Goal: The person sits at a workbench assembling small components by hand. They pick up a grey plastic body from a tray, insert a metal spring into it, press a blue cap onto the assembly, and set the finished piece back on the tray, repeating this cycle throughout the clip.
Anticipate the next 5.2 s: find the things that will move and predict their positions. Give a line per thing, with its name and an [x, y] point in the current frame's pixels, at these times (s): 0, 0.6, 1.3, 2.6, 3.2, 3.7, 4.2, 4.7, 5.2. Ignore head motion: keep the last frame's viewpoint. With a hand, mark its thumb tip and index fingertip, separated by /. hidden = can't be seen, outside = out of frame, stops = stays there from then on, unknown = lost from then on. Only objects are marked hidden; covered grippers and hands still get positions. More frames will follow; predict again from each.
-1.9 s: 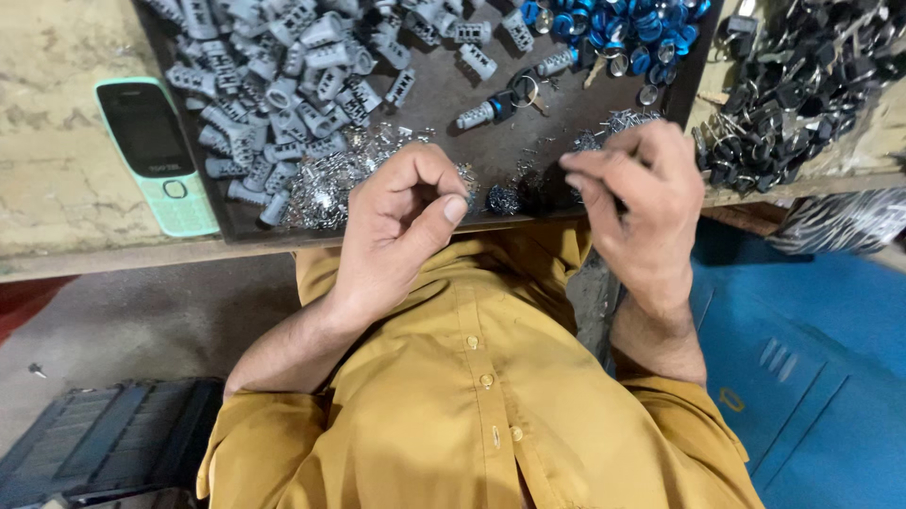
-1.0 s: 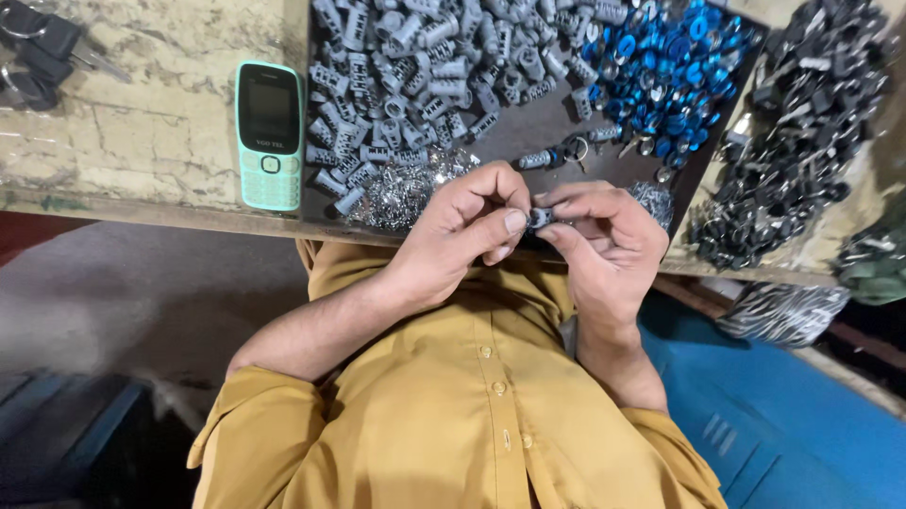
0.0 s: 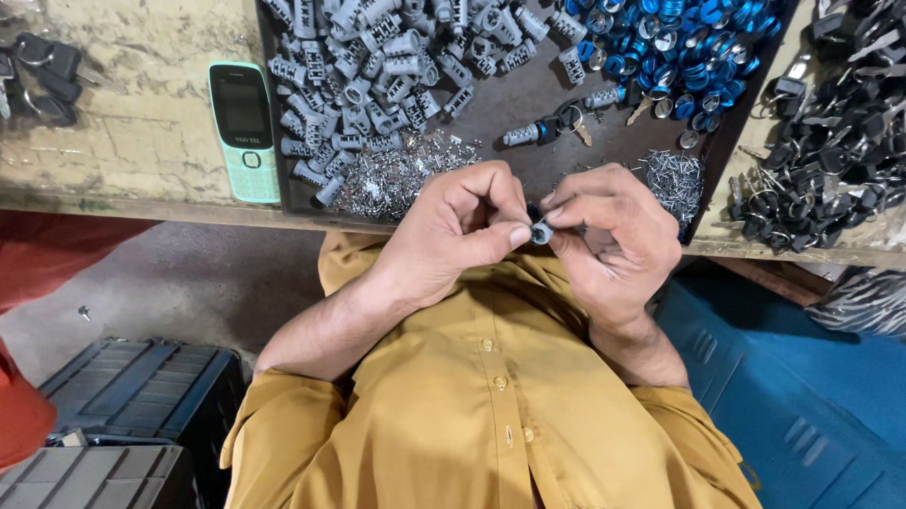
grey plastic lock body: [541, 233] [537, 238] [540, 233] [516, 215] hidden hidden hidden hidden hidden
blue cap: hidden hidden hidden [531, 203] [511, 203] [493, 202] [489, 198] [494, 209] [498, 232]
black keys on a ring with lock cylinder: [549, 129] [549, 129] [549, 129] [549, 129] [549, 129] [549, 129] [565, 125] [549, 223] [524, 259]
left hand: [528, 234]/[510, 230] [527, 240]/[500, 240] [522, 235]/[510, 239] [513, 236]/[502, 220] [499, 252]/[497, 184] [497, 210]/[491, 191] [491, 206]/[489, 188] [490, 212]/[498, 197] [503, 231]/[506, 212]
right hand: [538, 218]/[560, 209] [541, 227]/[554, 225] [552, 228]/[563, 218] [537, 223]/[547, 207] [500, 283]/[519, 227] [591, 144]/[610, 101] [599, 118]/[593, 98] [572, 228]/[601, 198] [539, 253]/[530, 240]

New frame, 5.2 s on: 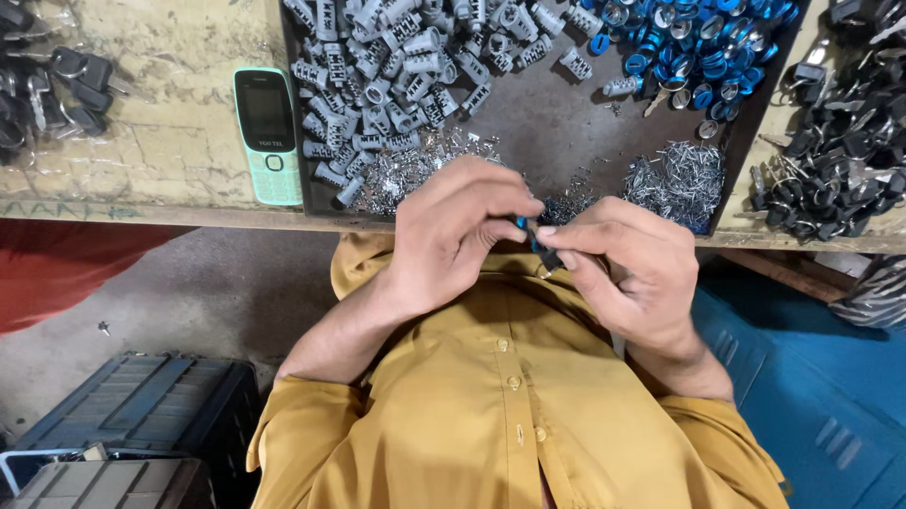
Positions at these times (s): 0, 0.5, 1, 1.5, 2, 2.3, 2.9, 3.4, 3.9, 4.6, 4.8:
blue cap: [521, 223] [532, 243] hidden hidden hidden hidden hidden hidden hidden hidden hidden
grey lock cylinder with blue cap: [621, 86] [621, 86] [621, 86] [621, 86] [621, 86] [621, 86] [624, 79] [625, 64] stops
left hand: [527, 223]/[529, 202] [533, 270]/[524, 209] [439, 209]/[437, 181] [430, 209]/[420, 195] [464, 231]/[458, 216] [478, 241]/[483, 238] [472, 205]/[462, 204] [475, 204]/[461, 204] [477, 206]/[464, 205] stops
right hand: [563, 245]/[554, 231] [555, 239]/[540, 205] [495, 178]/[495, 154] [480, 194]/[462, 184] [483, 227]/[488, 218] [489, 249]/[503, 240] [642, 116]/[636, 103] [622, 129]/[629, 101] [657, 130]/[657, 127] [646, 147]/[651, 139] [659, 134]/[664, 114]

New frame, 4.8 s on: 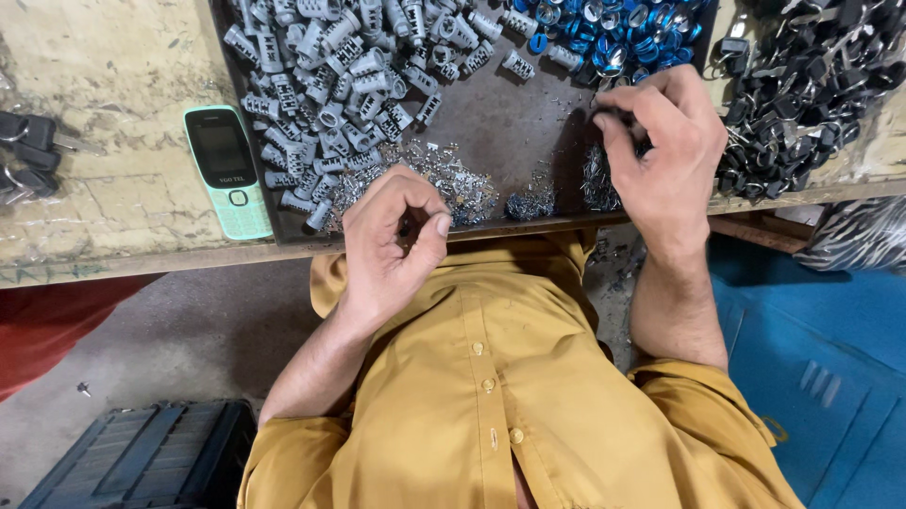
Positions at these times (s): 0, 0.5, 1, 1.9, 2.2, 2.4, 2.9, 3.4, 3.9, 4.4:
left hand: [446, 219]/[432, 217] [445, 220]/[434, 218] [452, 226]/[438, 225] [498, 231]/[502, 231] [501, 215]/[497, 224] [501, 216]/[500, 220] [502, 218]/[503, 217] [509, 225]/[516, 213] [507, 215]/[513, 219] [506, 215]/[506, 223]
right hand: [606, 121]/[608, 102] [604, 112]/[595, 102] [594, 111]/[599, 106] [517, 214]/[531, 213] [516, 218]/[526, 209] [520, 215]/[530, 204] [523, 216]/[528, 204] [533, 216]/[540, 203] [576, 190]/[585, 165] [667, 170]/[675, 168]

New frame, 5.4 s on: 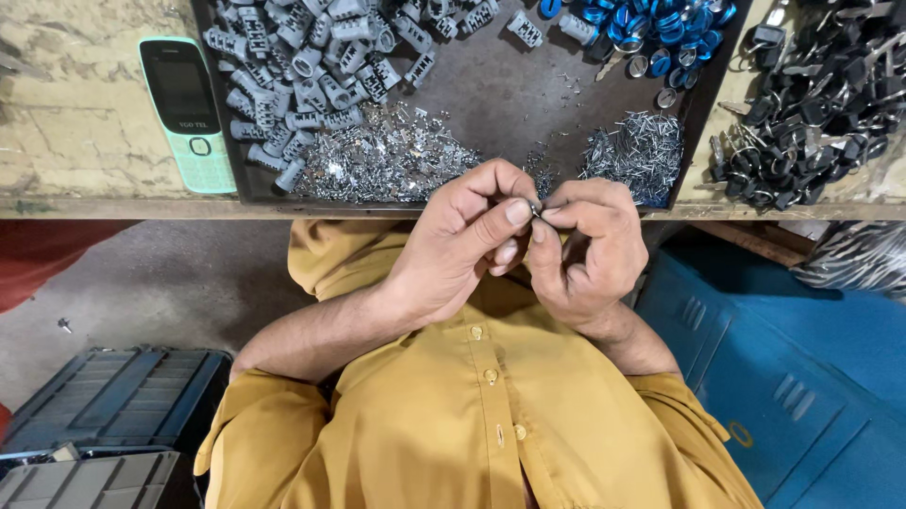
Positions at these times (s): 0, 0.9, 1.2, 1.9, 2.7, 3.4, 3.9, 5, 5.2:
left hand: [521, 204]/[527, 208] [534, 217]/[532, 215] [513, 212]/[510, 211] [459, 192]/[452, 193] [462, 191]/[455, 195] stops
right hand: [533, 212]/[558, 209] [538, 217]/[560, 215] [664, 170]/[682, 168] [610, 167]/[613, 160] [594, 166]/[600, 157] [603, 166]/[623, 147] [636, 159]/[641, 146] [606, 179]/[611, 167] [596, 181]/[596, 176]

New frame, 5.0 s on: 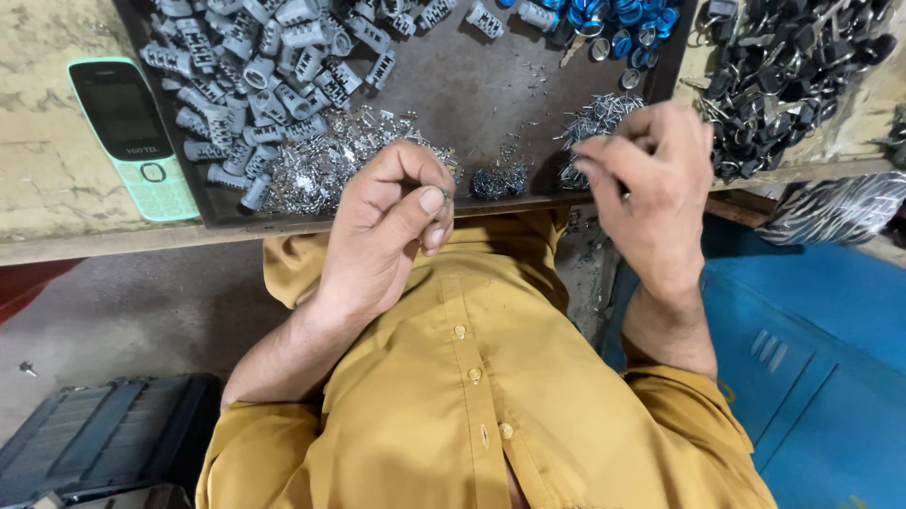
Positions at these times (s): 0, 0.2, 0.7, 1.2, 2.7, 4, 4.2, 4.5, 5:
grey plastic lock body: hidden hidden hidden hidden [464, 227] [464, 206] [458, 208] [449, 195] [442, 203]
left hand: [437, 191]/[431, 193] [439, 192]/[436, 193] [427, 186]/[428, 195] [382, 201]/[381, 210] [446, 231]/[425, 233] [445, 214]/[443, 214] [438, 220]/[445, 210] [446, 208]/[440, 203] [441, 212]/[439, 205]
right hand: [579, 165]/[583, 153] [570, 168]/[569, 163] [546, 139]/[553, 116] [373, 6]/outside [463, 209]/[449, 193] [476, 193]/[467, 177] [461, 237]/[476, 199] [467, 229]/[476, 184] [591, 119]/[600, 101]

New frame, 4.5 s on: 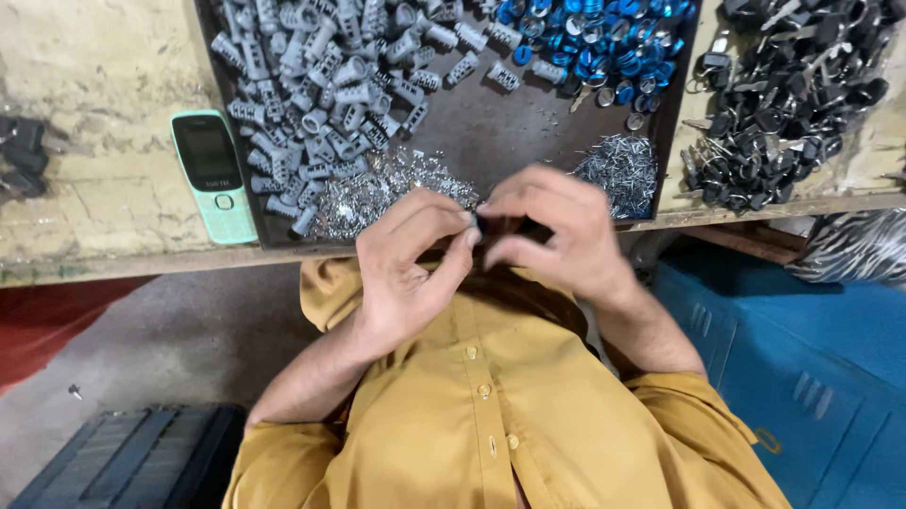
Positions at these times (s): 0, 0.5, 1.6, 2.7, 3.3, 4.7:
blue cap: hidden [596, 154] [494, 233] [491, 218] hidden [475, 226]
black-headed keys on a ring: hidden hidden hidden [826, 163] [532, 229] [516, 213]
left hand: [468, 232]/[462, 227] [463, 236]/[461, 229] [494, 241]/[493, 222] [487, 227]/[488, 208] [482, 257]/[505, 238] [479, 237]/[471, 212]
right hand: [487, 252]/[494, 212] [597, 155]/[603, 140] [516, 259]/[524, 215] [792, 177]/[824, 158] [536, 228]/[539, 209] [513, 228]/[509, 194]

